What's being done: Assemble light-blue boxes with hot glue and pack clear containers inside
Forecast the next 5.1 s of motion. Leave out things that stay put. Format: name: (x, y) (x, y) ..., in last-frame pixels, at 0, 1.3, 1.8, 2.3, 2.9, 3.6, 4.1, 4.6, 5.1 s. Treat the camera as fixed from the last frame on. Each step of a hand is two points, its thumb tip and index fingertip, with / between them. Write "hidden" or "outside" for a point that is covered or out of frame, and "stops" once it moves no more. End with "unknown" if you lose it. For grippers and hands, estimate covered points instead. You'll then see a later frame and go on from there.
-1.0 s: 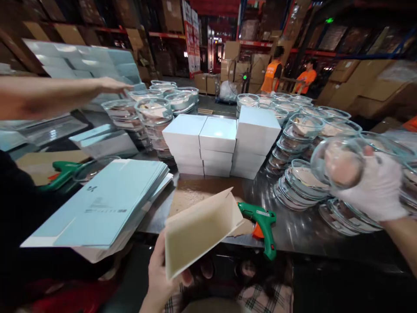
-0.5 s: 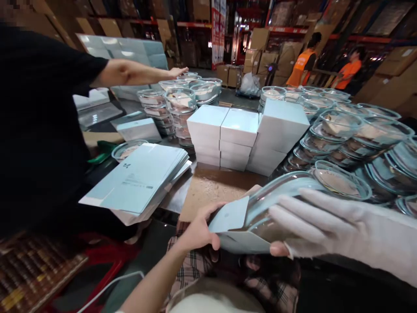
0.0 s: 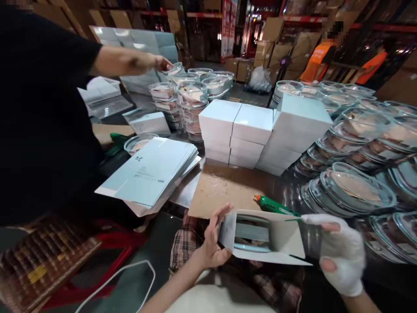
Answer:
light-blue cardboard box: (262, 237) (231, 241) (240, 241) (240, 238) (245, 246) (241, 248) (230, 227) (251, 101) (258, 110)
light-blue cardboard box: (147, 170) (147, 170) (147, 170) (147, 170) (147, 170) (147, 170) (147, 170) (147, 170) (161, 166)
green hot glue gun: (277, 208) (298, 213) (292, 224) (284, 236) (274, 213) stops
left hand: (229, 252)/(224, 220) (222, 225)/(218, 219) (244, 228)/(239, 220) (239, 229)/(234, 221) (236, 235)/(233, 224) (231, 227)/(233, 227) (213, 196)/(214, 198) (178, 176)/(162, 155) (152, 158)/(133, 153)
right hand: (316, 258)/(318, 222) (290, 230)/(287, 231) unknown

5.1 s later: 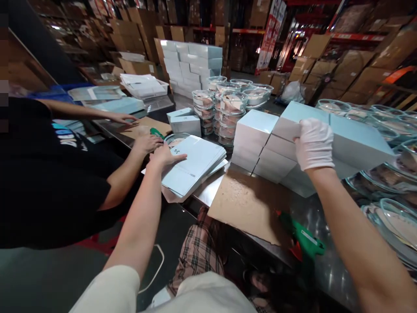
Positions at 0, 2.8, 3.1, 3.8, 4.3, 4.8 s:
light-blue cardboard box: (192, 163) (250, 258) (254, 257) (255, 259) (254, 257) (260, 269)
green hot glue gun: (304, 238) hidden (346, 259) (321, 249) (308, 244) (309, 236)
left hand: (188, 155)/(174, 148) (245, 243)/(243, 233) (253, 238)/(249, 229) (266, 251)/(262, 237) (250, 241)/(246, 228) (252, 244)/(245, 220)

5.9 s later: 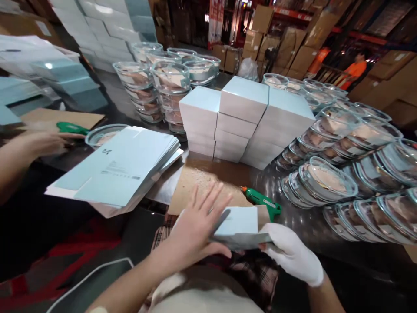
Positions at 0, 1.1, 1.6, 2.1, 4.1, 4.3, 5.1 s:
light-blue cardboard box: (236, 230) (226, 214) (235, 242) (236, 224) (223, 229) (220, 230) (224, 240)
green hot glue gun: (263, 203) (263, 203) (263, 203) (263, 203) hidden (271, 219) (259, 202)
clear lidded container: (329, 180) hidden (287, 237) (236, 227) hidden hidden hidden
left hand: (232, 251)/(231, 200) (221, 246)/(207, 194) (232, 274)/(225, 207) (207, 264)/(215, 227) (222, 224)/(218, 214) (217, 222)/(213, 213) (216, 224)/(210, 213)

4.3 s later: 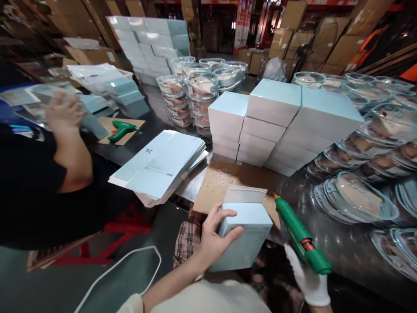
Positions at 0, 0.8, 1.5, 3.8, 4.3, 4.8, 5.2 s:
light-blue cardboard box: (242, 235) (247, 246) (242, 245) (340, 51) (366, 44) (375, 39) (223, 68)
green hot glue gun: (300, 233) (286, 214) stops
left hand: (239, 226)/(235, 216) (240, 228)/(233, 216) (232, 223)/(231, 220) (278, 105)/(282, 90) (308, 123)/(321, 96) (319, 126)/(329, 103) (239, 218)/(238, 201)
right hand: (283, 238)/(286, 240) (270, 213)/(262, 205) (268, 225)/(268, 221) (320, 78)/(359, 49) (341, 74)/(388, 47) (339, 70)/(384, 49) (228, 93)/(233, 61)

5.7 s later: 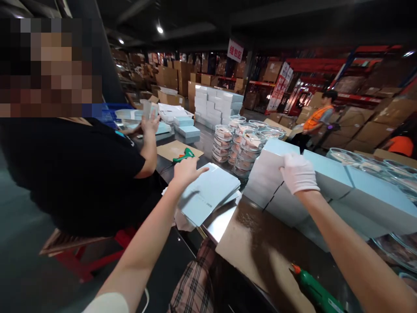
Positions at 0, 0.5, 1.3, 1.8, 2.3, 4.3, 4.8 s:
light-blue cardboard box: (205, 191) (203, 186) outside outside outside outside outside
green hot glue gun: (317, 292) (317, 292) (317, 292) (317, 292) (317, 292) outside outside
left hand: (207, 169)/(198, 163) (199, 174)/(191, 166) outside/(238, 302) outside/(245, 300) outside outside/(277, 308) outside/(266, 299)
right hand: (282, 166)/(285, 162) (285, 228)/(282, 218) outside outside unknown

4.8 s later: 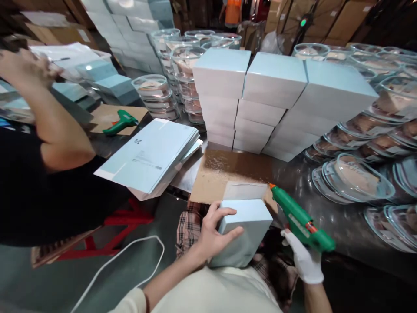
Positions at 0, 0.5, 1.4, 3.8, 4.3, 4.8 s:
light-blue cardboard box: (241, 231) (245, 236) (231, 228) (259, 247) (258, 222) (250, 221)
green hot glue gun: (300, 220) (289, 203) (275, 191) stops
clear lidded container: (362, 177) (362, 177) (362, 177) hidden (246, 223) hidden
left hand: (241, 226)/(235, 214) (240, 235)/(234, 219) (215, 218)/(202, 211) (238, 270)/(237, 210) (235, 242)/(227, 193) unknown
right hand: (284, 227)/(282, 227) (287, 209)/(289, 211) (282, 252)/(277, 235) unknown

